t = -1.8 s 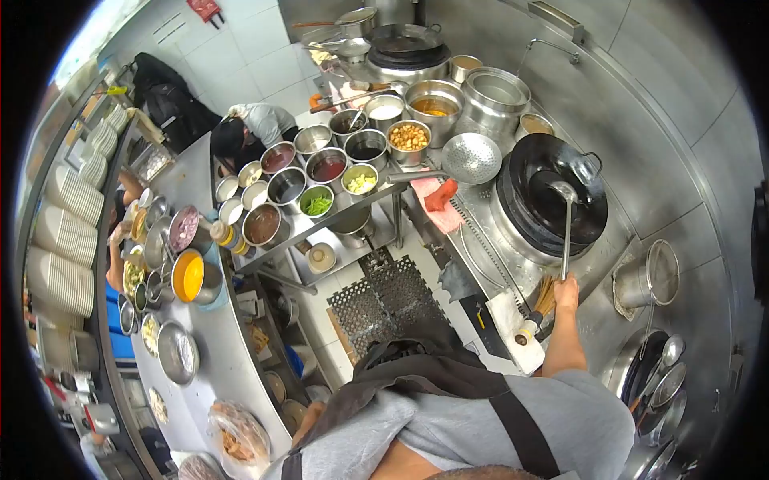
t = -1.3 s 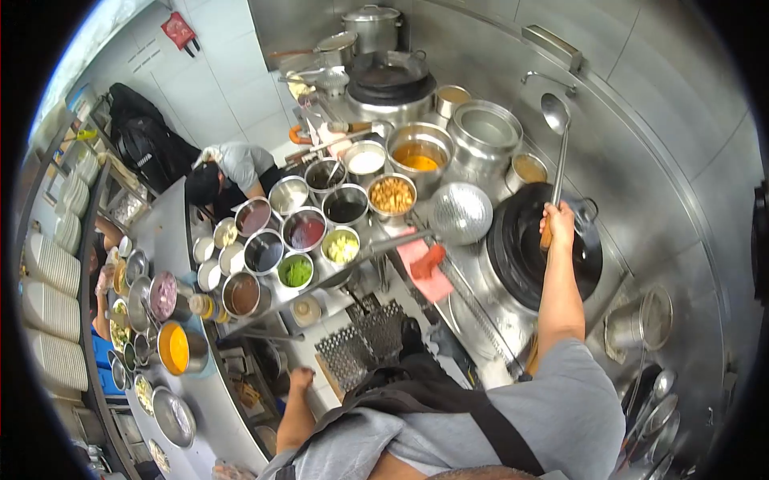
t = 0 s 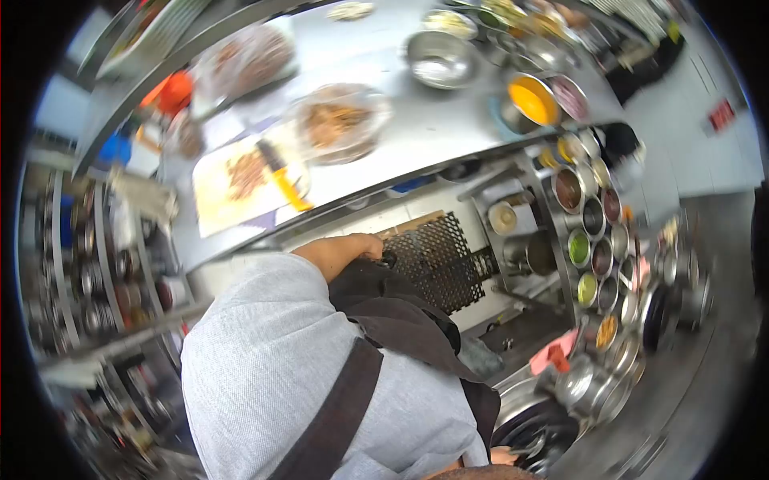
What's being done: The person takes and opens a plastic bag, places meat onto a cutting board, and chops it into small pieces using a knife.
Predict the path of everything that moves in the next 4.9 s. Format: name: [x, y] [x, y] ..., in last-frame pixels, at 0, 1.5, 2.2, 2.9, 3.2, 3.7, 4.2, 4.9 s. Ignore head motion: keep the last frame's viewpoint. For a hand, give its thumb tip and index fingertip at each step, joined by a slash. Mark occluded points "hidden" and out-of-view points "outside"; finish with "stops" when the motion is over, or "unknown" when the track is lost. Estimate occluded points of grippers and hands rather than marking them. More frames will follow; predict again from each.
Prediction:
translucent plastic bag with blue print: hidden hidden hidden hidden hidden hidden [190, 41] [174, 52]
left hand: [369, 254]/[369, 254] [158, 309]/[163, 314] [131, 221]/[133, 228] [133, 129]/[134, 132] [137, 97]/[139, 97] [113, 148]/[115, 154] [125, 110]/[126, 114] [131, 103]/[132, 106]
right hand: [513, 443]/[520, 450] [140, 274]/[148, 271] [140, 157]/[146, 154] [160, 101]/[164, 104] [157, 112]/[160, 115] [180, 43]/[190, 38] [188, 42]/[193, 42] [174, 53]/[176, 54]

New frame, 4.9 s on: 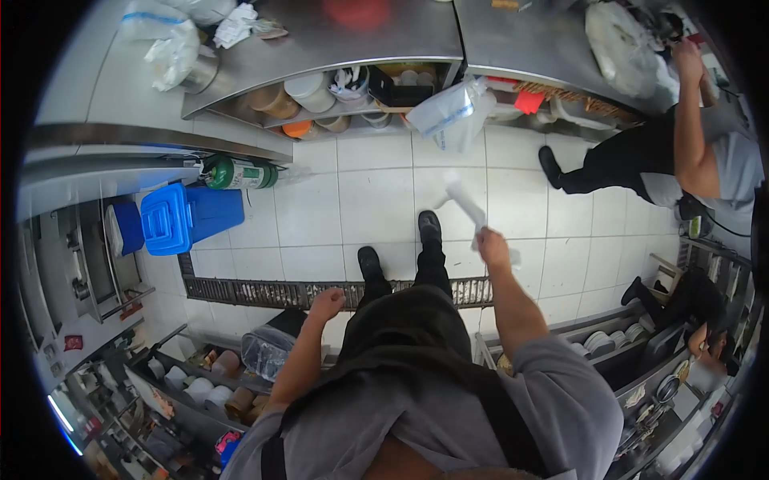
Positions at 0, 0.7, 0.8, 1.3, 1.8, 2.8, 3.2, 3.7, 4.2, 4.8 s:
translucent plastic bag with blue print: [469, 210] [344, 320] [350, 296] [330, 331] [334, 340] [361, 132] [360, 89] [386, 77] [378, 78] [347, 100]
clear plastic scrap: [298, 172] [298, 172] [298, 172] [298, 172] [298, 172] [298, 172] [298, 172] [298, 172] [308, 235] [261, 361]
left hand: [343, 294]/[339, 288] [339, 303]/[347, 285] [331, 282]/[333, 260] [307, 334]/[302, 310] [314, 313]/[302, 285] [307, 232]/[306, 228] [297, 205]/[294, 202] [301, 179]/[302, 179] [315, 243]/[314, 244] [272, 362]/[265, 363]
right hand: [478, 233]/[480, 234] [358, 336]/[367, 331] [360, 337]/[373, 332] [332, 315]/[339, 300] [326, 313]/[331, 314] [331, 70]/[329, 61] [331, 37]/[333, 27] [355, 39]/[359, 15] [348, 29]/[349, 16] [294, 66]/[306, 53]

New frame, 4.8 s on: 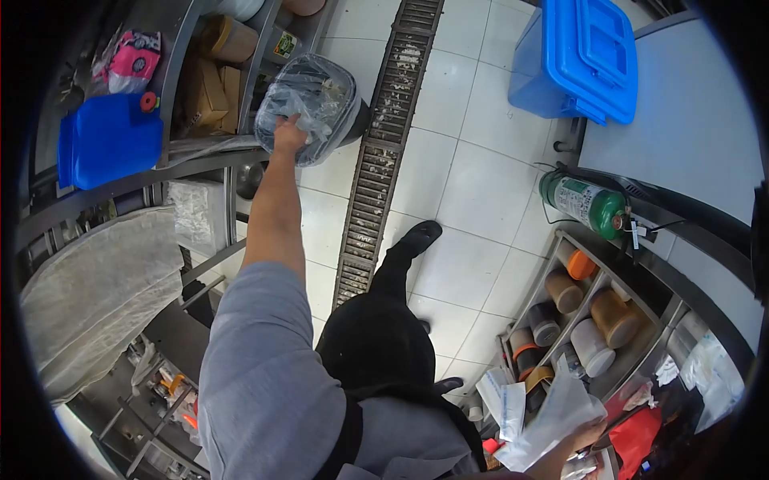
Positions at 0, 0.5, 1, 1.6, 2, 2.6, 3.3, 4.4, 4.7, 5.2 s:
translucent plastic bag with blue print: [555, 418] [474, 390] [472, 390] [382, 335] [266, 312] [176, 339] [176, 387] [121, 330] [109, 304] [90, 295]
clear plastic scrap: [303, 118] [297, 131] [302, 99] [300, 122] hidden hidden hidden hidden hidden hidden
left hand: [298, 130]/[296, 111] [323, 254]/[306, 231] [323, 102]/[323, 95] [289, 124]/[290, 111] [263, 288]/[281, 247] [158, 338]/[171, 321] [173, 397]/[176, 395] [116, 332]/[120, 334] [100, 308]/[101, 305] [90, 299]/[91, 297]
right hand: [600, 412]/[600, 415] [513, 395]/[515, 399] [483, 398]/[487, 408] [413, 348]/[421, 364] [278, 295]/[290, 292] [151, 307]/[160, 297] [148, 365]/[147, 358] [112, 312]/[104, 302] [102, 284]/[103, 283] [89, 296]/[87, 290]

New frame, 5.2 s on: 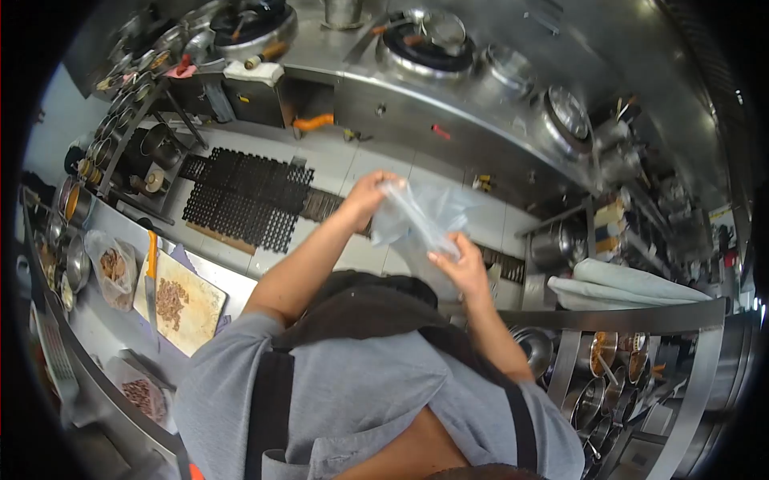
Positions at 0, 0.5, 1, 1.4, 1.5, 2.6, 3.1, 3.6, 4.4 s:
translucent plastic bag with blue print: [421, 222] [390, 128] [280, 103] [182, 181] [181, 180] [115, 208] [121, 259] stops
clear bag of cooked meat slabs: [113, 269] [113, 269] [113, 269] [113, 269] [113, 269] [125, 321] [119, 336] stops
left hand: [402, 182]/[401, 183] [329, 125]/[326, 120] [252, 116]/[259, 118] [142, 225]/[146, 229] [137, 235]/[139, 242] [100, 366]/[103, 373] [91, 289]/[90, 293] [129, 260]/[125, 267] [179, 329]/[179, 333]
right hand: [430, 252]/[440, 239] [446, 122]/[444, 118] [303, 64]/[301, 69] [196, 142]/[194, 143] [187, 139]/[186, 139] [109, 181]/[110, 183] [116, 235]/[118, 236] [116, 236]/[115, 240] [142, 253]/[135, 265]

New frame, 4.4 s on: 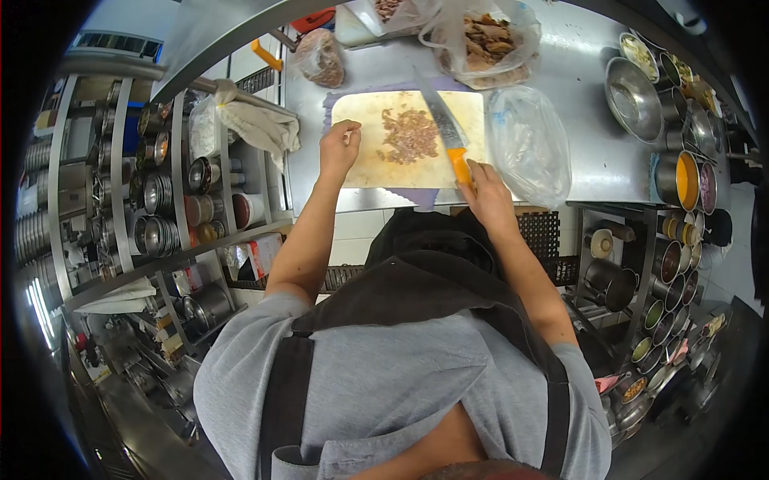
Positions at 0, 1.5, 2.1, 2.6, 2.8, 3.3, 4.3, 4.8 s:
orange-handled knife: [448, 132] [462, 160] [420, 166] [446, 198] [422, 200] [422, 186] [497, 194] [408, 170]
purple cloth: [415, 194] [351, 193] [415, 197] stops
pile of chopped meat: [410, 136] [410, 136] [395, 140] [409, 148] [405, 150] [416, 133] [530, 135] [530, 135]
left hand: [357, 126]/[357, 119] [310, 217]/[313, 215] [364, 147]/[359, 126] [408, 150]/[407, 127] [411, 159]/[407, 136] [421, 123]/[419, 111] [458, 126]/[458, 122] [361, 113]/[363, 103]
right hand: [467, 181]/[473, 158] [466, 208]/[475, 185] [423, 213]/[433, 192] [432, 237]/[449, 217] [413, 235]/[428, 214] [411, 218]/[429, 196] [488, 245]/[505, 220] [417, 220]/[417, 192]

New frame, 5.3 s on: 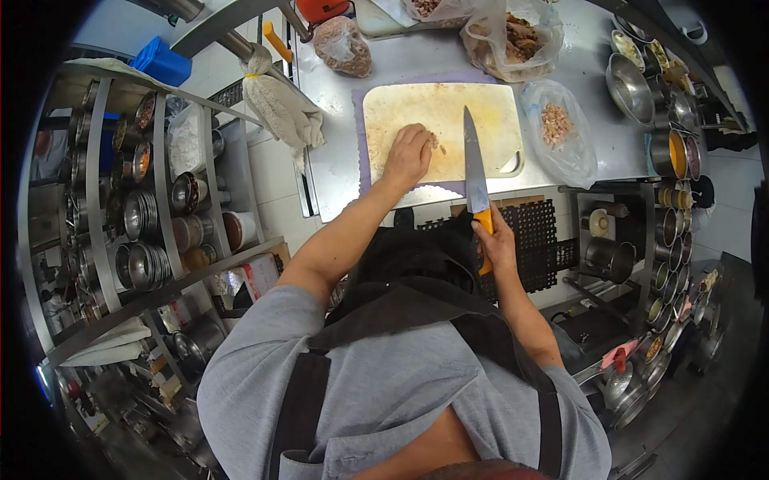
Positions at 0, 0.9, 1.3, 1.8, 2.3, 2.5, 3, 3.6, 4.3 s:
orange-handled knife: [476, 186] [576, 196] [586, 176] [574, 169] [485, 139] [463, 145] [447, 140] [438, 130] [436, 140]
slab of cooked meat: hidden hidden hidden [518, 25] [441, 138] [443, 152] stops
left hand: [430, 144]/[431, 134] [574, 103]/[578, 98] [520, 25]/[520, 25] [523, 25]/[516, 26] [433, 146]/[438, 133] [429, 160]/[432, 143] [438, 154]/[436, 142] stops
right hand: [474, 223]/[485, 199] [569, 237]/[580, 218] [593, 224]/[600, 205] [589, 214]/[592, 194] [517, 178]/[513, 156] [493, 180]/[490, 158] [484, 163]/[482, 160] [470, 147]/[466, 145] [474, 155]/[470, 152]

